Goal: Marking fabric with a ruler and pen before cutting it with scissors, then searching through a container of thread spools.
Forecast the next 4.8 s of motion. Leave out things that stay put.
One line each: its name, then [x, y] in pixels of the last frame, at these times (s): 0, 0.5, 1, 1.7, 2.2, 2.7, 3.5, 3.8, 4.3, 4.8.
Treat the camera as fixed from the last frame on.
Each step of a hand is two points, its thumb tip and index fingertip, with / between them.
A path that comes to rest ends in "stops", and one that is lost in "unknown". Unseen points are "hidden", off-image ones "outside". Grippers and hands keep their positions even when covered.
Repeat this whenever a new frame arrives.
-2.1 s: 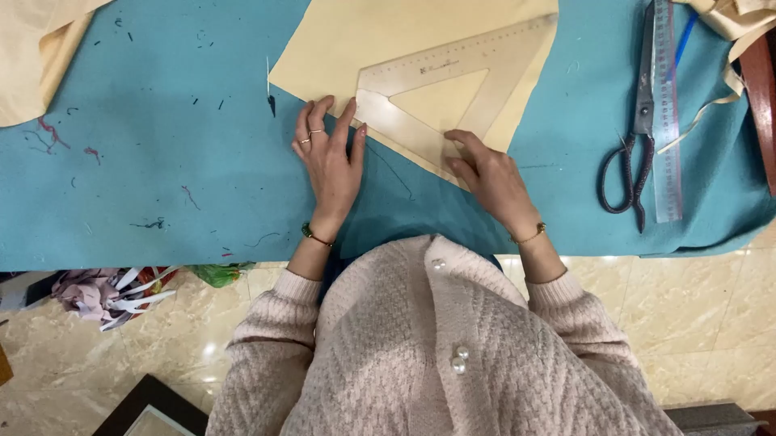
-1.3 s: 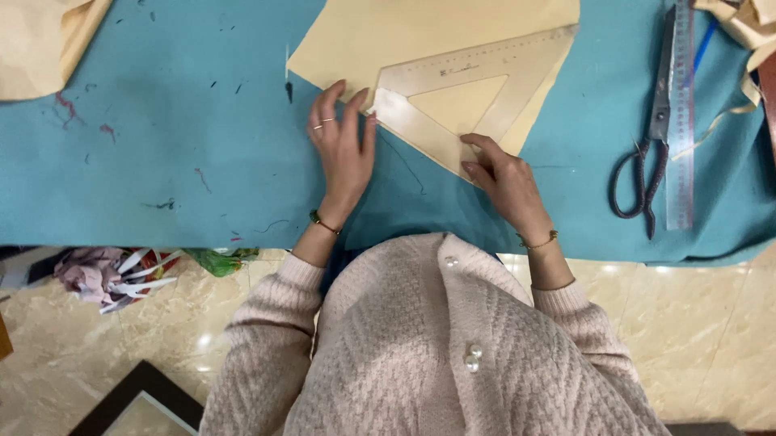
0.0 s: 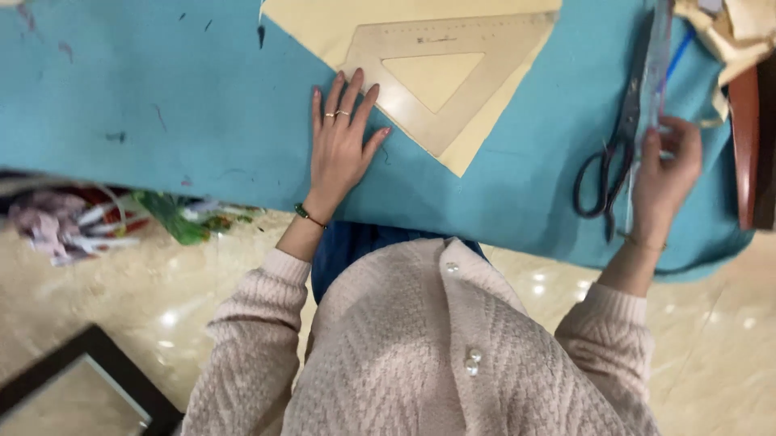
blue pen: [678, 55] [678, 55] [675, 51] [667, 113] [636, 67] [571, 10] [565, 12] [564, 9] [690, 59] [676, 129]
long clear ruler with red markings: [655, 91] [655, 91] [655, 91] [655, 91] [655, 91] [655, 91] [655, 91] [655, 91] [655, 91] [672, 109]
left hand: [391, 125]/[377, 88] [396, 127]/[379, 90] [396, 127]/[378, 92] [349, 94]/[330, 66] [342, 80]/[337, 67] [350, 84]/[338, 67] [350, 85]/[336, 72] [350, 83]/[335, 71] [355, 78]/[336, 59] [354, 83]/[335, 62]
right hand: [653, 134]/[659, 122] [681, 108]/[692, 92] [672, 74]/[676, 67] [642, 130]/[667, 124] [621, 88]/[627, 73] [550, 33]/[562, 9] [546, 34]/[556, 15] [546, 32]/[555, 14] [685, 74]/[665, 64] [659, 132]/[666, 135]

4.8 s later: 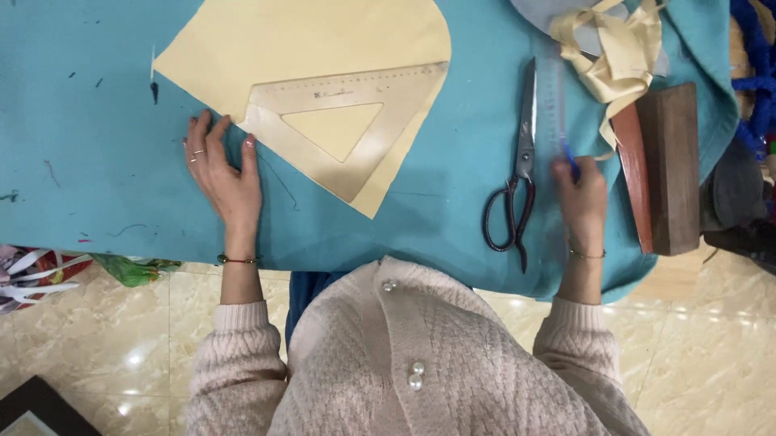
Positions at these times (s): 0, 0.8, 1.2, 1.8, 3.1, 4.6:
blue pen: [571, 163] [454, 49] [415, 20] [483, 36] [487, 54] [340, 171]
long clear ruler with red markings: [552, 151] [328, 54] [272, 57] [276, 53] [275, 69] [268, 66]
left hand: [251, 136]/[228, 118] [177, 123]/[131, 101] [120, 95]/[97, 70] [130, 82]/[125, 59] stops
right hand: [557, 167]/[566, 169] [430, 39]/[453, 52] [393, 4]/[412, 16] [485, 37]/outside [474, 50]/[481, 36] [327, 160]/[318, 138]

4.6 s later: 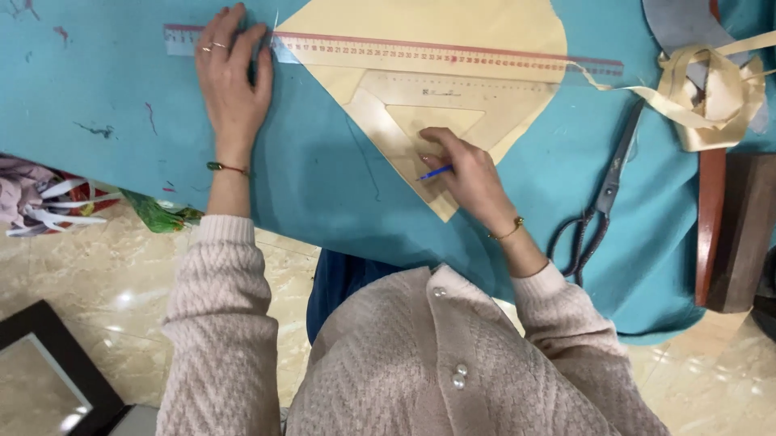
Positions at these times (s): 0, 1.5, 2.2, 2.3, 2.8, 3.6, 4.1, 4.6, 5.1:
clear plastic triangle set square: [439, 126] [456, 163] [636, 210] stops
blue pen: [436, 173] [418, 216] [615, 177] [577, 140] outside [275, 1] [474, 16] [618, 32] [388, 76]
long clear ruler with red markings: [398, 58] [392, 55] [383, 50] [385, 51] [382, 48] [393, 56] [387, 55] [402, 57] [395, 49]
left hand: [263, 45]/[265, 27] [430, 107]/[425, 66] [397, 106]/[381, 62] [388, 106]/[369, 59] [378, 112]/[360, 50] [378, 116]/[369, 68] [408, 105]/[390, 53] [462, 103]/[460, 47] [357, 44]/[382, 45]
right hand: [426, 160]/[424, 137] [396, 208]/[432, 189] [606, 178]/[623, 181] [568, 147]/[587, 144] [320, 17]/outside outside/[263, 3] [475, 3]/[463, 22] [622, 20]/[603, 34] [393, 78]/[381, 76]

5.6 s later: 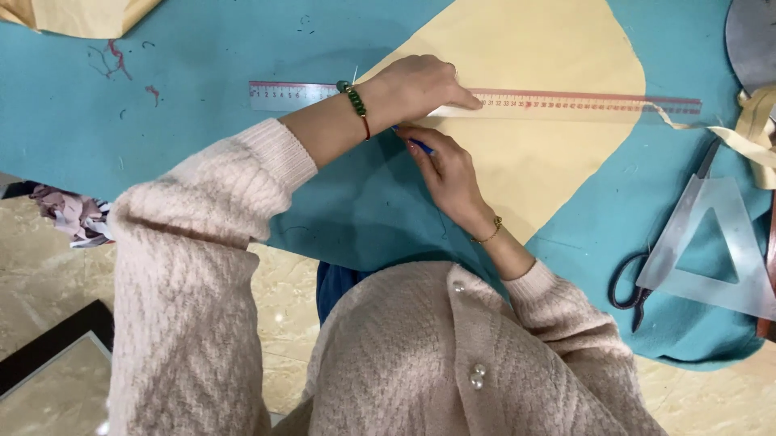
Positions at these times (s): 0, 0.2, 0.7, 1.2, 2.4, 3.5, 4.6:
blue pen: [416, 143] [426, 144] [632, 144] [625, 144] hidden outside outside
long clear ruler with red markings: [479, 103] [479, 103] [477, 105] [480, 101] [482, 100] [585, 106] [584, 97]
left hand: [427, 90]/[477, 104] [436, 99]/[481, 105] [434, 100]/[485, 111] [436, 101]/[486, 108] [253, 82]/[210, 54] [379, 125]/[368, 89] [382, 112]/[361, 69]
right hand: [411, 144]/[399, 132] [419, 142]/[406, 129] [642, 143]/[630, 138] [634, 146]/[620, 140] [676, 135]/[682, 96] [774, 134]/outside outside

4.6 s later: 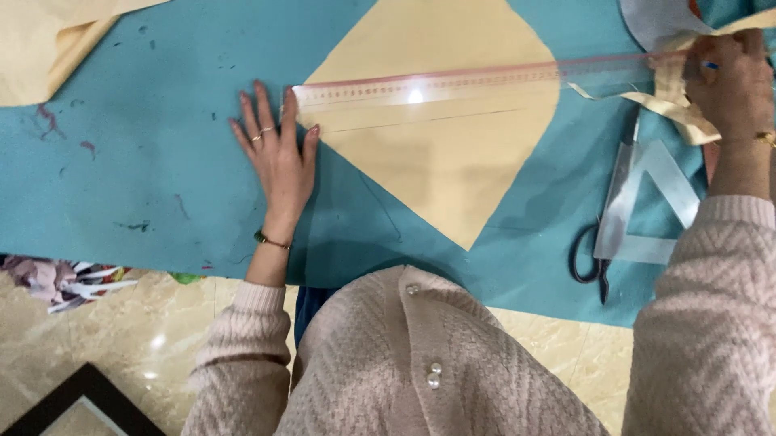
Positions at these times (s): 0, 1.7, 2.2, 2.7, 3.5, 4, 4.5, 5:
blue pen: [711, 67] [703, 44] hidden hidden [645, 90] [643, 90] [587, 54] [518, 8]
long clear ruler with red markings: [509, 85] [503, 66] [510, 69] [511, 68] [516, 66] [513, 67] [516, 63] [509, 63]
left hand: [317, 128]/[291, 91] [310, 115]/[299, 87] [315, 110]/[307, 85] [330, 95]/[316, 88] [407, 115]/[389, 76] [405, 116]/[387, 77] [451, 121]/[436, 74] [453, 129]/[438, 73]
right hand: [694, 62]/[700, 47] [686, 45]/[693, 32] [696, 60]/[708, 32] [669, 55]/[694, 42] [595, 85]/[570, 58] [594, 89]/[568, 57] [602, 69]/[589, 40] outside/[542, 8]

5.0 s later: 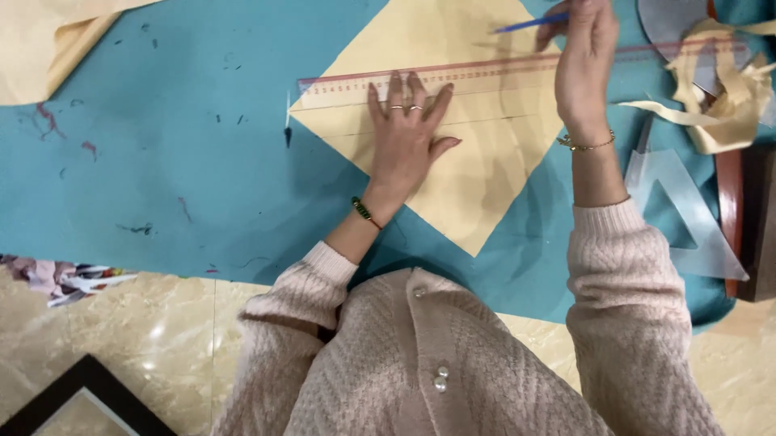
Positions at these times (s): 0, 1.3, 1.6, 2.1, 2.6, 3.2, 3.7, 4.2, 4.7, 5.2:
blue pen: [533, 23] [379, 62] [522, 44] hidden hidden hidden hidden hidden hidden hidden
long clear ruler with red markings: [521, 76] [511, 77] [519, 74] [525, 77] [540, 123] [533, 141] [532, 136] [537, 135] [535, 135] [530, 134]
left hand: [462, 141]/[448, 83] [463, 145]/[442, 97] [464, 146]/[446, 85] [464, 146]/[449, 85] [448, 181]/[434, 130] [419, 204]/[397, 160] stops
right hand: outside/[559, 22] [377, 48]/[370, 60] [534, 25]/[519, 41] [649, 44]/[625, 24] [616, 117]/[607, 94] [600, 147]/[605, 116] [598, 146]/[603, 112] [605, 141]/[606, 111] stops

